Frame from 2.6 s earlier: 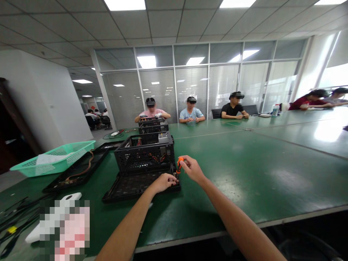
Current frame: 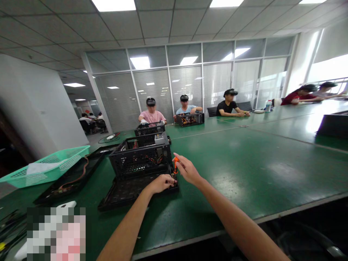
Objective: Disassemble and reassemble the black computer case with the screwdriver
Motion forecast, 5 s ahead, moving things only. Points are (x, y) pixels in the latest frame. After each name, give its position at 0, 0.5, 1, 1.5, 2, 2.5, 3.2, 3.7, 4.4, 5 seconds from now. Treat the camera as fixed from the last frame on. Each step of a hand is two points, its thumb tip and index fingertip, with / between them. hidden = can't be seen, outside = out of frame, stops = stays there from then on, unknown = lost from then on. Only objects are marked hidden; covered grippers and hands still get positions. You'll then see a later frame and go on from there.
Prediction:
orange and black screwdriver: (176, 166) (176, 166) (176, 166) (175, 166) (176, 165) (176, 166) (172, 204) (172, 171) (161, 149) (235, 121)
black computer case with perforated front: (141, 154) (141, 154) (141, 154) (141, 154) (141, 154) (141, 154) (141, 154) (147, 143) (147, 133) (148, 134)
black case front panel: (137, 191) (137, 191) (137, 191) (137, 191) (137, 191) (137, 191) (137, 191) (150, 164) (150, 144) (151, 145)
left hand: (174, 186)/(177, 185) (175, 184)/(177, 185) (175, 185)/(177, 185) (175, 184)/(176, 185) (175, 185)/(176, 185) (177, 183)/(177, 185) (141, 206)/(143, 206) (153, 173)/(155, 176) (151, 148)/(153, 150) (166, 162)/(166, 164)

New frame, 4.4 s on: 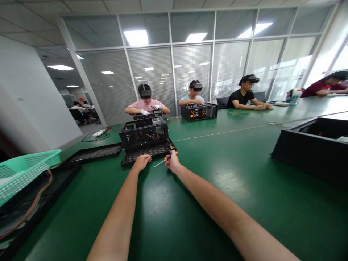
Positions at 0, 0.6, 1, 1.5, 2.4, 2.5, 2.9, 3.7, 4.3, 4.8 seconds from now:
orange and black screwdriver: (166, 159) (310, 123) outside (263, 164) outside (236, 257) outside hidden outside outside
black computer case with silver power supply: (315, 149) (315, 149) (331, 152) (265, 178) (153, 235) (156, 236) outside outside hidden hidden
left hand: (151, 158)/(153, 159) (180, 200)/(178, 201) outside unknown
right hand: (171, 152)/(167, 156) (302, 126)/(305, 124) (347, 135)/outside (259, 174)/(264, 173) outside/(218, 250) outside/(220, 243) outside unknown

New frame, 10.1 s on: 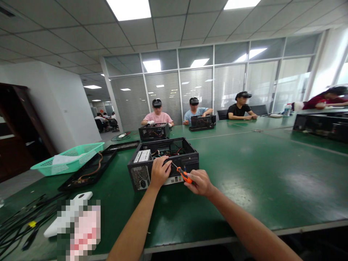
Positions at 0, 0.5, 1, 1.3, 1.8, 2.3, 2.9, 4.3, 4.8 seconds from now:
right hand: (186, 183)/(186, 176) (187, 182)/(185, 175) (187, 182)/(187, 174) (187, 181)/(185, 174) (187, 182)/(185, 175) (185, 183)/(186, 177) (184, 184)/(186, 177) (190, 175)/(186, 170) (190, 175)/(186, 169)

